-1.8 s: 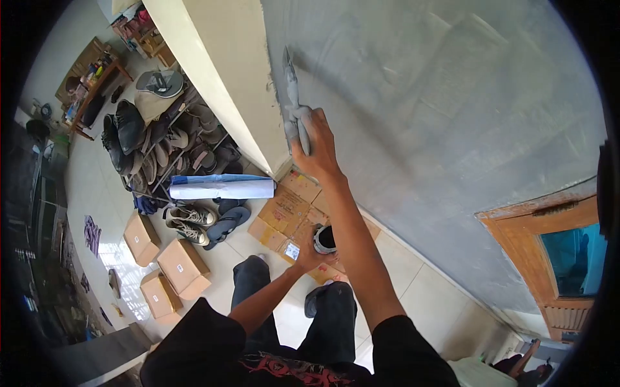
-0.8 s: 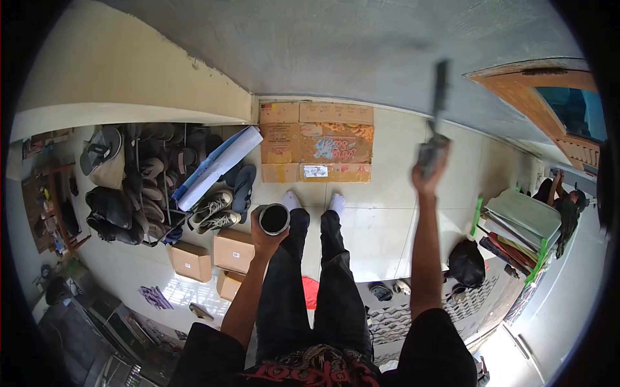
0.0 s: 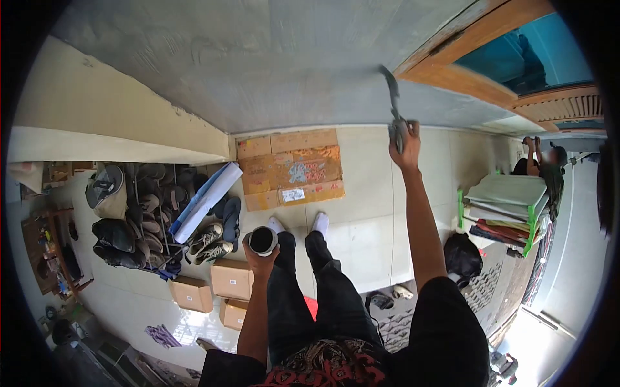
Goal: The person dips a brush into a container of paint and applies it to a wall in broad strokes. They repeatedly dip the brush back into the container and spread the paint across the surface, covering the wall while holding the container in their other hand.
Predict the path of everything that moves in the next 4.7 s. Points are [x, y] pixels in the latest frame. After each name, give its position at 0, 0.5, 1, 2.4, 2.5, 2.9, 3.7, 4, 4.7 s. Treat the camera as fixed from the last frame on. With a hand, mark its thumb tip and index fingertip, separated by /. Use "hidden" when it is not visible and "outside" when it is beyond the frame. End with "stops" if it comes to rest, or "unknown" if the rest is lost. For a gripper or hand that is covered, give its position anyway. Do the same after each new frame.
gray paint-covered paintbrush: [395, 110] [322, 70] [142, 128] [216, 66] [297, 65] [355, 89] [393, 68] [453, 95] [96, 110]
small open paint can: [262, 242] [271, 244] [251, 259] [223, 236] [217, 237] [223, 219] [200, 218] [205, 203] [174, 218]
left hand: [278, 245]/[253, 234] [289, 251]/[253, 234] [269, 262]/[236, 255] [240, 248]/[205, 229] [235, 248]/[200, 229] [239, 232]/[208, 208] [218, 231]/[188, 208] [222, 214]/[189, 197] [195, 228]/[158, 208]
right hand: [394, 129]/[393, 122] [299, 103]/[318, 80] [150, 153]/[148, 143] [237, 103]/[226, 85] [311, 105]/[304, 86] [367, 129]/[360, 112] [392, 109]/[396, 82] [441, 117]/[448, 105] [108, 143]/[99, 114]

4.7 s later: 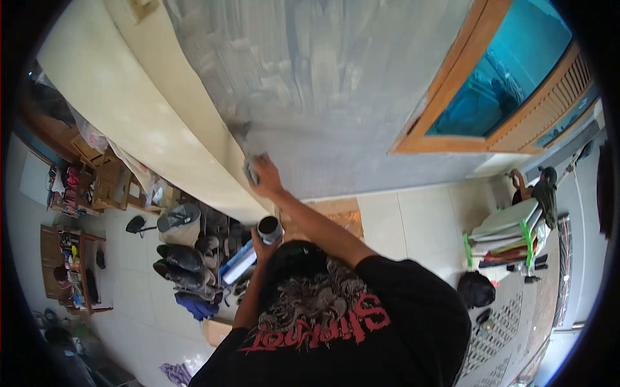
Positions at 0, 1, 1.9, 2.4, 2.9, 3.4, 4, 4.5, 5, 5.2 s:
gray paint-covered paintbrush: [247, 157] [410, 141] [256, 136] [410, 135] [320, 120] [247, 135] [427, 129] [348, 113] [258, 109] [327, 102]
small open paint can: [269, 229] [282, 214] [274, 217] [287, 213] [281, 212] [277, 214] [303, 209] [292, 212] [280, 211] [285, 211]
left hand: [282, 236]/[259, 223] [280, 210]/[276, 204] [285, 225]/[266, 211] [298, 224]/[281, 208] [294, 221]/[275, 206] [290, 222]/[272, 209] [313, 219]/[298, 201] [306, 219]/[287, 206] [294, 220]/[275, 206] [297, 220]/[280, 205]
right hand: [251, 175]/[250, 159] [403, 155]/[406, 147] [264, 160]/[264, 146] [405, 153]/[407, 140] [307, 140]/[316, 126] [250, 152]/[252, 145] [420, 143]/[423, 134] [335, 133]/[342, 121] [261, 137]/[262, 128] [330, 132]/[334, 116]

